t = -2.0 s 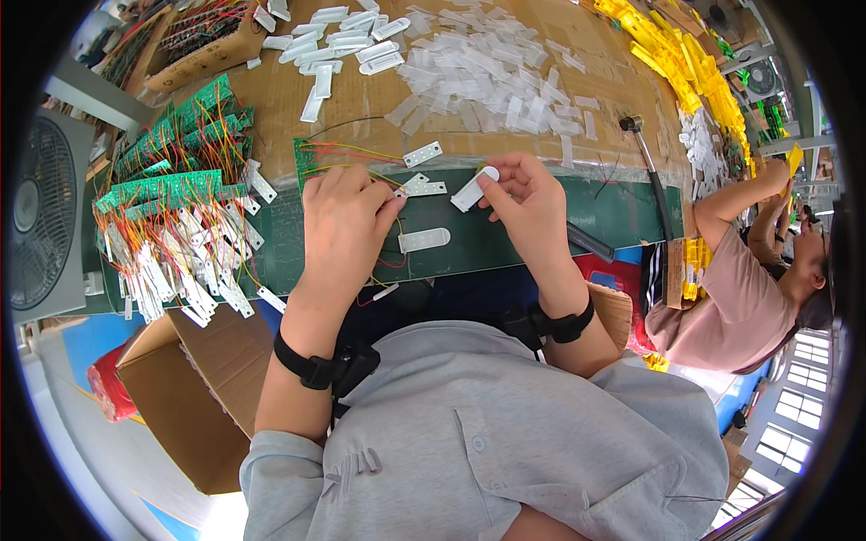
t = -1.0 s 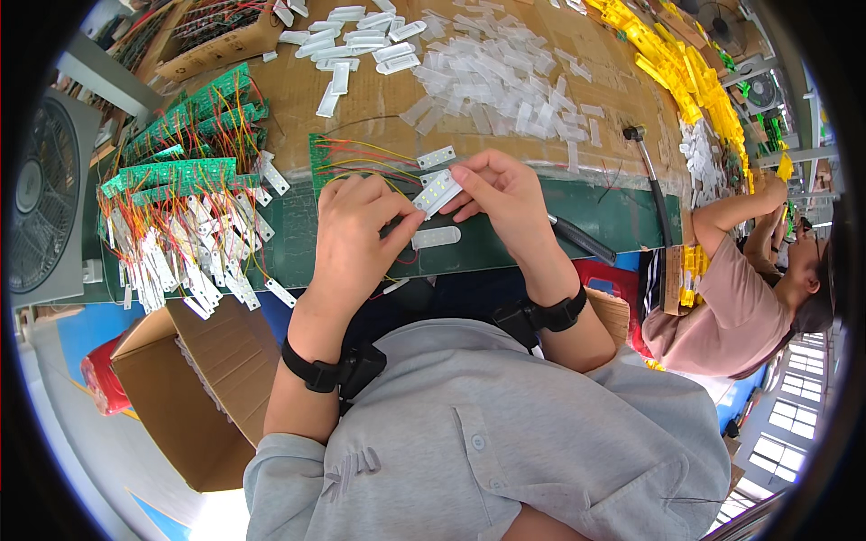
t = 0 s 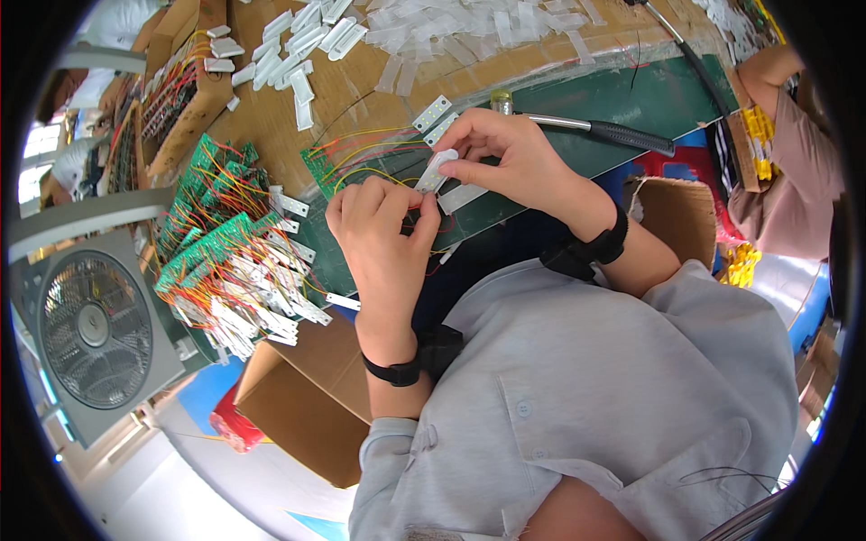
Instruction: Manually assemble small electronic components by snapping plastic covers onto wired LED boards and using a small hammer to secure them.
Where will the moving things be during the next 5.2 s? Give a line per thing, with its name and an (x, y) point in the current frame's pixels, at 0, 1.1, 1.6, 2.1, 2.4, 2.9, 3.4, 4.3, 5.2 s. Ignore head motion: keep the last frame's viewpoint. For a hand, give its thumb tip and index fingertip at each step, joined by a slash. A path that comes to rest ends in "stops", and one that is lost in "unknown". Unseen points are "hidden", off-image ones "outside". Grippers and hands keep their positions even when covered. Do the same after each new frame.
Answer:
green circuit board with wired LED strips: (329, 180) (330, 181) (329, 181) (332, 183) (332, 183) (332, 183) (325, 181) (382, 261) (371, 249)
white plastic housing: (437, 172) (418, 160) (420, 165) (438, 160) stops
white plastic housing: (300, 87) (300, 87) (300, 87) (300, 87) (300, 87) (361, 82) (480, 111) (432, 117) (408, 122)
left hand: (427, 197)/(416, 206) (401, 198)/(383, 151) (408, 196)/(390, 148) (365, 199)/(370, 222) (371, 202)/(372, 200) (380, 189)/(380, 180) (421, 150)/(413, 140) (408, 143)/(378, 127) (361, 133)/(361, 123)
right hand: (444, 168)/(437, 153) (421, 163)/(423, 150) (421, 162)/(419, 161) (442, 138)/(437, 137) (356, 94)/(343, 93) (367, 101)/(350, 82) (483, 130)/(477, 99) (449, 132)/(434, 109) (421, 135)/(409, 130)

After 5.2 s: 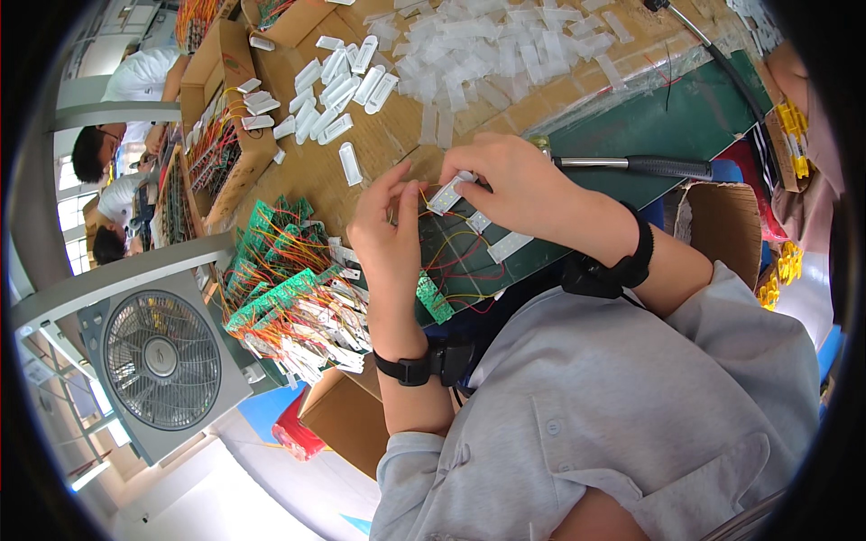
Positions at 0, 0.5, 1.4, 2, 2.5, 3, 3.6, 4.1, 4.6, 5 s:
green circuit board with wired LED strips: (428, 292) (427, 287) (421, 279) (407, 266) (402, 274) (406, 275) (419, 282) (410, 272) stops
white plastic housing: (451, 192) (463, 179) (450, 196) (470, 181) stops
white plastic housing: (382, 93) (382, 93) (382, 93) (382, 93) (372, 105) (381, 166) (408, 159) (416, 190) (445, 157) (445, 157)
left hand: (408, 185)/(407, 174) (422, 185)/(414, 177) (417, 178)/(417, 170) (354, 177)/(362, 171) (360, 188)/(374, 196) (375, 185)/(381, 207) (399, 185)/(390, 194) (385, 195)/(381, 193) (293, 281)/(279, 260) (260, 478)/(225, 539)
right hand: (466, 186)/(453, 182) (476, 173)/(464, 167) (475, 190)/(462, 185) (482, 160)/(474, 156) (394, 104)/(375, 95) (400, 173)/(370, 151) (418, 161)/(414, 150) (423, 172)/(416, 170) (455, 84)/(432, 60) unknown

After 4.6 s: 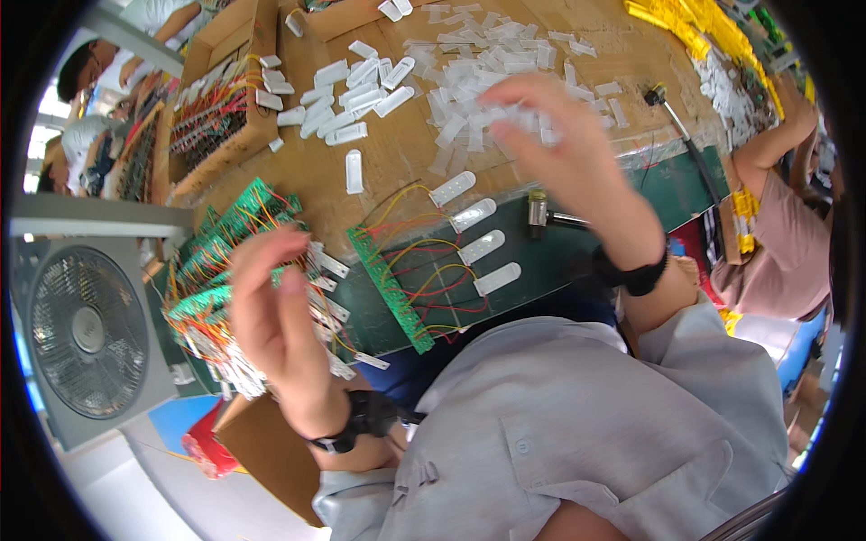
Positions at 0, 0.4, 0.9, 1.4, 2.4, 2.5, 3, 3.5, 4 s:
left hand: (293, 274)/(289, 245) (248, 508)/outside unknown

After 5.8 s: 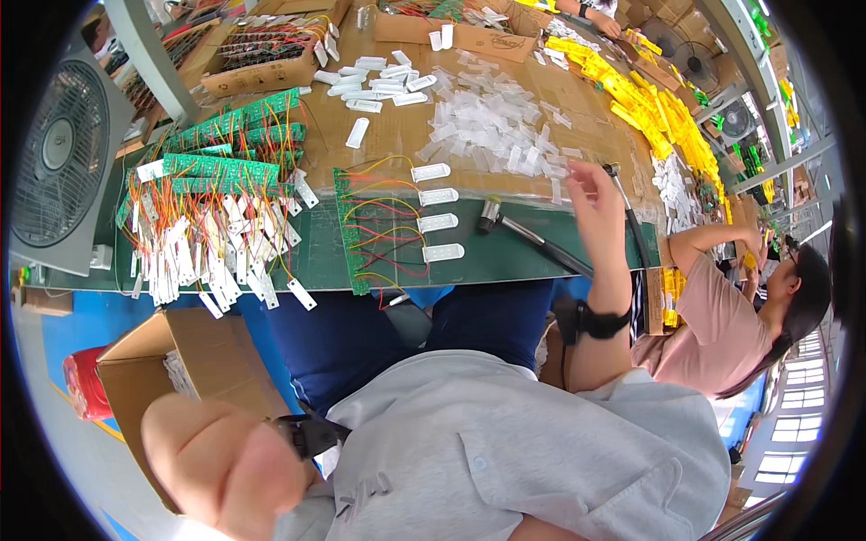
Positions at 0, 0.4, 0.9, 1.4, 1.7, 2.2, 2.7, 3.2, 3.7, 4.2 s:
translucent plastic cover: hidden (563, 182) (476, 227) (463, 223) (443, 259) (457, 252) stops
left hand: (262, 446)/(253, 420) (359, 503)/outside (424, 348)/(440, 351) (405, 224)/(410, 216) (405, 220)/(412, 212) (386, 284)/(401, 260) outside outside outside (400, 282)/(415, 255)
right hand: (568, 181)/(570, 165) (557, 184)/(565, 178) (481, 223)/(482, 216) (454, 234)/(456, 226) (440, 270)/(448, 259) (535, 226)/(542, 184) (700, 306)/(689, 280) (671, 228)/(658, 199) (653, 168)/(640, 140) (653, 145)/(642, 117)

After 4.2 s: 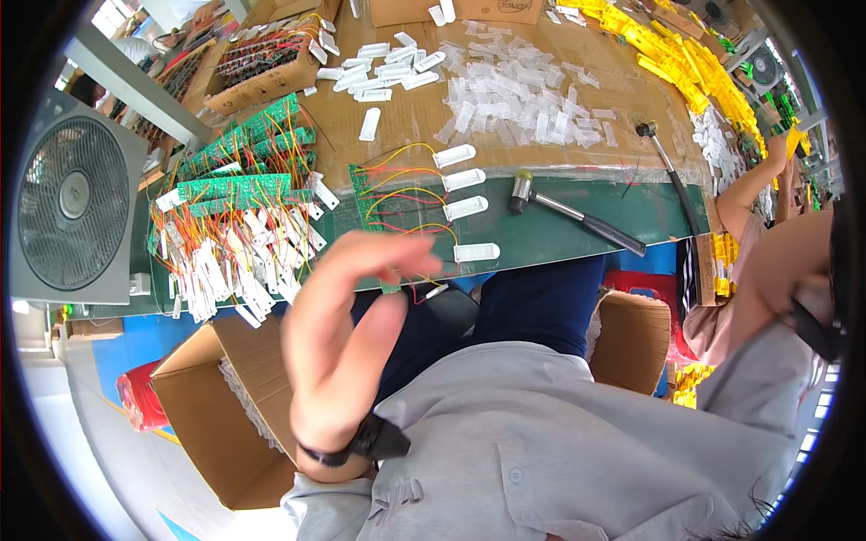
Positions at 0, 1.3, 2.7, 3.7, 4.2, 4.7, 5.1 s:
translucent plastic cover: (476, 253) (458, 222) (452, 226) (460, 219) (466, 226) (467, 234) (467, 240)
left hand: (389, 312)/(407, 276) (434, 247)/(439, 221) unknown
right hand: (682, 98)/(663, 65) (463, 249)/(464, 241) (456, 257)/(455, 245) (474, 227)/(473, 218) (468, 244)/(468, 227) (464, 250)/(464, 230) (469, 255)/(463, 238)

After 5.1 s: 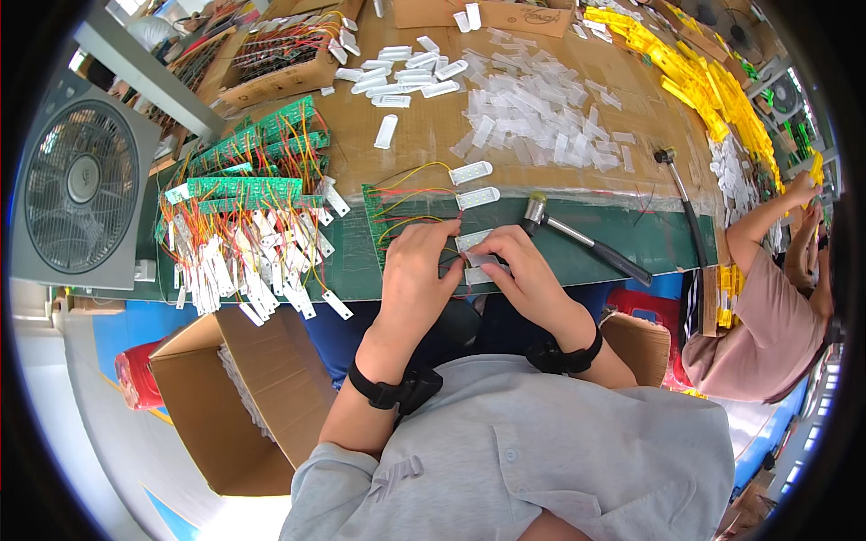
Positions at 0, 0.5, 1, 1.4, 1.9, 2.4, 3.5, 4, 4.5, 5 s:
translucent plastic cover: (483, 260) (486, 261) (489, 246) (480, 249) (479, 256) (479, 256) (480, 254) (473, 240) stops
small hammer with black grip: (587, 242) (587, 242) (587, 242) (587, 242) (587, 242) (587, 242) (587, 242) (587, 242) (587, 242) (551, 243)
left hand: (454, 261)/(457, 223) (456, 252)/(458, 223) (460, 255)/(457, 223) (456, 261)/(451, 249) (453, 258)/(451, 254) (455, 264)/(454, 262) (455, 259)/(456, 228) (454, 259)/(453, 228) (456, 260)/(457, 241) unknown
right hand: (481, 271)/(478, 254) (484, 270)/(483, 250) (488, 258)/(490, 237) (481, 260)/(481, 240) (480, 265)/(478, 245) (481, 267)/(479, 244) (484, 265)/(479, 245) (479, 246)/(478, 230) (499, 245)/(498, 229) (531, 244)/(528, 218)

